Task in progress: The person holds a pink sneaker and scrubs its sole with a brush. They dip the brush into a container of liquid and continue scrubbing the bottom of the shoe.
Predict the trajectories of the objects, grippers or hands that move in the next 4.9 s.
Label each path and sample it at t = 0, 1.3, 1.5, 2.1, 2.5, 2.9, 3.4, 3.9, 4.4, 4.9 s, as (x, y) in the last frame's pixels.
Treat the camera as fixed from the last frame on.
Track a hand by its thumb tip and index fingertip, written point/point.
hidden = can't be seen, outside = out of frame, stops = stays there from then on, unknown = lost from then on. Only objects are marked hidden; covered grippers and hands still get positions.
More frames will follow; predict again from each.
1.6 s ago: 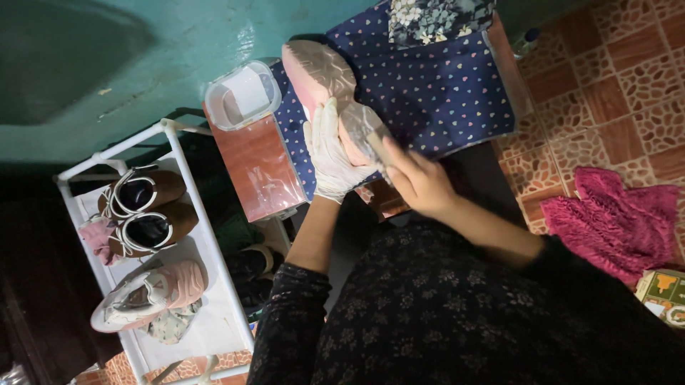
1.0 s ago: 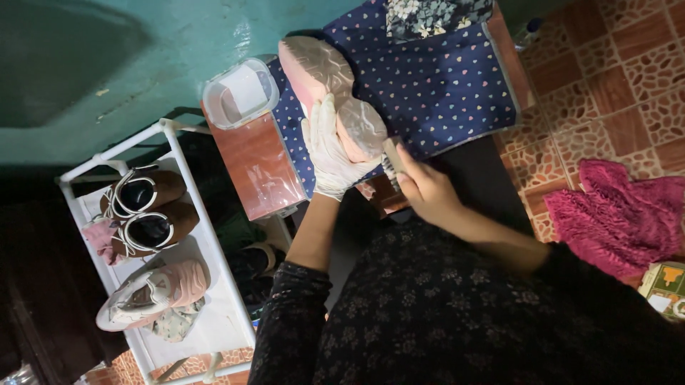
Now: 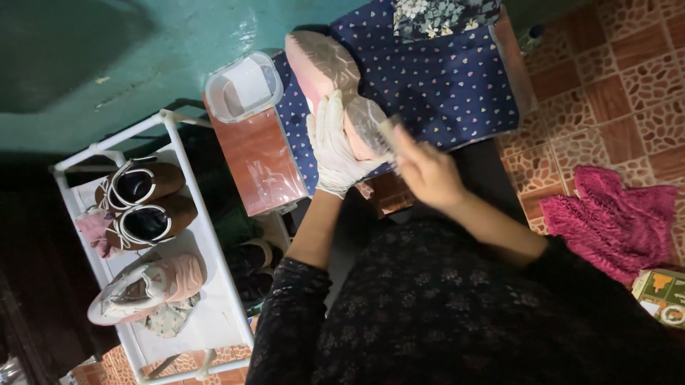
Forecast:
wooden scrub brush: (391, 142) (391, 114) (369, 129) (359, 123) (370, 106) (360, 121) (366, 108) (363, 107) (360, 119) (382, 96)
left hand: (377, 136)/(344, 96) (392, 147)/(343, 98) (391, 147)/(336, 101) (392, 144)/(338, 101) (394, 150)/(340, 102) (393, 150)/(341, 102) (393, 152)/(342, 104) (392, 153)/(340, 101) (386, 140)/(342, 103) (395, 155)/(340, 102)
right hand: (400, 161)/(394, 132) (401, 126)/(395, 95) (383, 145)/(373, 114) (377, 132)/(366, 103) (383, 120)/(371, 90) (371, 131)/(356, 102) (380, 120)/(367, 92) (373, 120)/(360, 89) (374, 129)/(361, 100) (396, 106)/(384, 79)

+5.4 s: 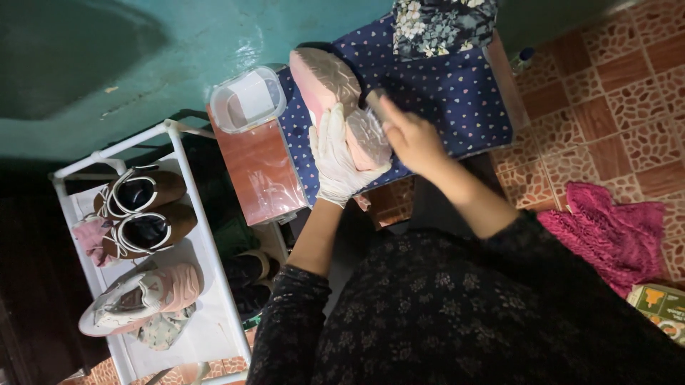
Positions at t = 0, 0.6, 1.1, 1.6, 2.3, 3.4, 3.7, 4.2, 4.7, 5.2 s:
wooden scrub brush: (378, 114) (387, 116) (362, 138) (381, 125) (360, 128) (370, 140) (370, 142) (388, 135) (383, 140) (366, 126)
left hand: (395, 165)/(345, 113) (396, 169)/(345, 114) (391, 157)/(342, 113) (396, 165)/(345, 115) (390, 152)/(344, 113) (384, 145)/(342, 109) (382, 158)/(332, 113) (382, 151)/(341, 112) (387, 147)/(342, 116) (391, 154)/(343, 112)
right hand: (385, 128)/(377, 97) (396, 126)/(388, 99) (379, 156)/(368, 128) (388, 139)/(383, 107) (372, 144)/(361, 111) (383, 155)/(375, 126) (384, 161)/(375, 131) (398, 152)/(392, 120) (391, 156)/(380, 123) (375, 145)/(367, 110)

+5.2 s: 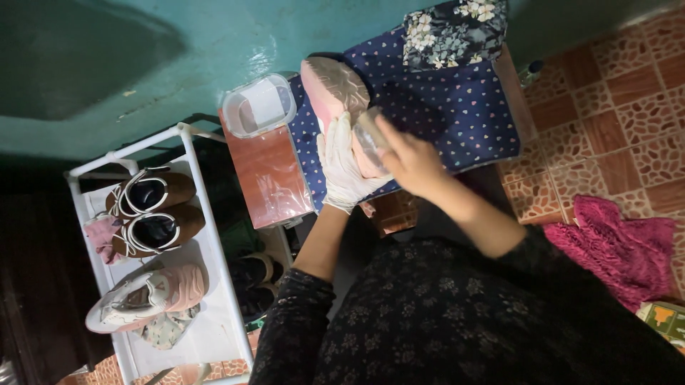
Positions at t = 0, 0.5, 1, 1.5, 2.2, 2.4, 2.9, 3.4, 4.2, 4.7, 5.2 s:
wooden scrub brush: (372, 133) (390, 128) (373, 146) (395, 133) (385, 134) (389, 136) (404, 107) (396, 117) (385, 160) (402, 142) (398, 150)
left hand: (397, 161)/(351, 118) (401, 168)/(352, 120) (398, 166)/(350, 121) (391, 155)/(350, 121) (386, 140)/(342, 117) (389, 153)/(348, 120) (403, 157)/(349, 115) (375, 145)/(345, 120) (388, 149)/(349, 119) (395, 152)/(351, 118) (398, 159)/(350, 120)
right hand: (382, 151)/(374, 117) (401, 144)/(396, 113) (385, 166)/(382, 130) (403, 146)/(402, 115) (393, 153)/(391, 116) (396, 151)/(392, 118) (410, 124)/(407, 90) (405, 132)/(404, 98) (396, 180)/(391, 144) (404, 161)/(411, 125) (396, 167)/(402, 133)

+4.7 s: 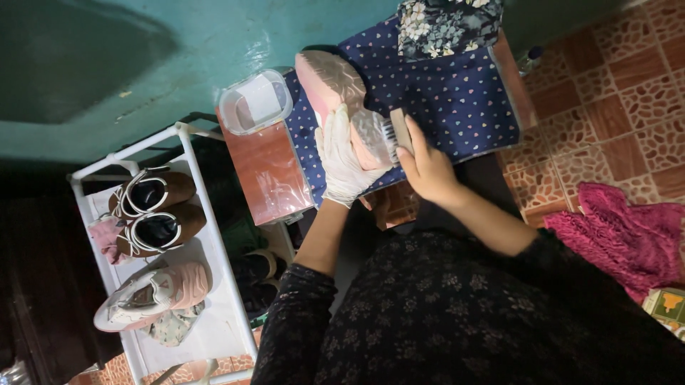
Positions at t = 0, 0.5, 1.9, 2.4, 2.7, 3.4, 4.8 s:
wooden scrub brush: (398, 135) (394, 143) (366, 129) (375, 129) (375, 134) (372, 129) (393, 143)
left hand: (390, 145)/(345, 112) (393, 152)/(343, 114) (390, 153)/(342, 114) (384, 150)/(344, 117) (380, 151)/(345, 119) (384, 157)/(343, 120) (374, 146)/(345, 118)
right hand: (400, 154)/(407, 117) (393, 160)/(397, 126) (381, 143)/(369, 110) (389, 147)/(381, 114) (385, 153)/(376, 114) (384, 142)/(374, 110) (395, 169)/(393, 129)

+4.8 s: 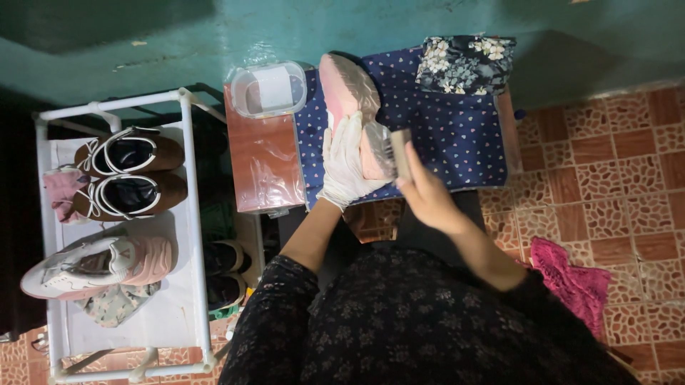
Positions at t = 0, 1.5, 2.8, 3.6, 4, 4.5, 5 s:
wooden scrub brush: (399, 156) (408, 155) (392, 134) (389, 135) (387, 136) (396, 144) (386, 154)
left hand: (385, 154)/(365, 120) (381, 150)/(357, 115) (380, 146)/(362, 119) (378, 151)/(362, 121) (383, 151)/(360, 120) (393, 159)/(357, 122) (390, 171)/(356, 122)
right hand: (396, 181)/(402, 143) (400, 178)/(419, 133) (393, 135)/(394, 115) (394, 136)/(393, 118) (392, 138)/(389, 117) (399, 145)/(400, 124) (391, 158)/(394, 137)

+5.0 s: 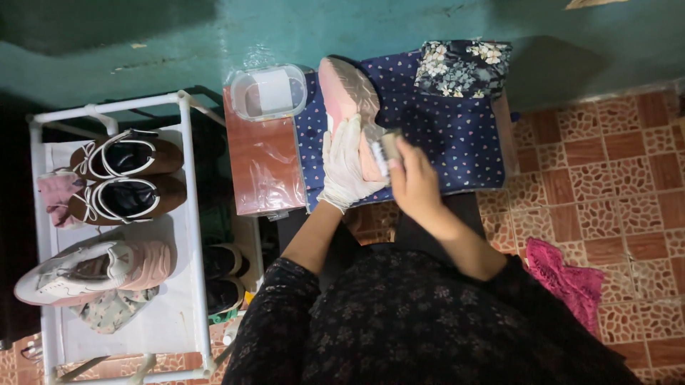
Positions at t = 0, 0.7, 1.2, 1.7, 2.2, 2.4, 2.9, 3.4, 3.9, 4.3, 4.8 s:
wooden scrub brush: (389, 155) (398, 150) (391, 149) (392, 130) (381, 134) (384, 132) (396, 131) (381, 144) (398, 124) (392, 135) (391, 153)
left hand: (392, 173)/(359, 123) (391, 148)/(361, 118) (390, 163)/(364, 121) (391, 167)/(366, 124) (385, 159)/(366, 123) (378, 153)/(363, 123) (374, 149)/(366, 121) (393, 168)/(363, 125) (393, 173)/(364, 125) (393, 168)/(361, 126) (398, 165)/(357, 124)
right hand: (393, 160)/(396, 139) (401, 151)/(404, 129) (394, 150)/(395, 127) (394, 129)/(395, 109) (385, 140)/(381, 119) (389, 138)/(388, 117) (398, 131)/(398, 112) (386, 150)/(387, 127) (396, 131)/(398, 111) (393, 139)/(394, 116) (396, 156)/(397, 134)

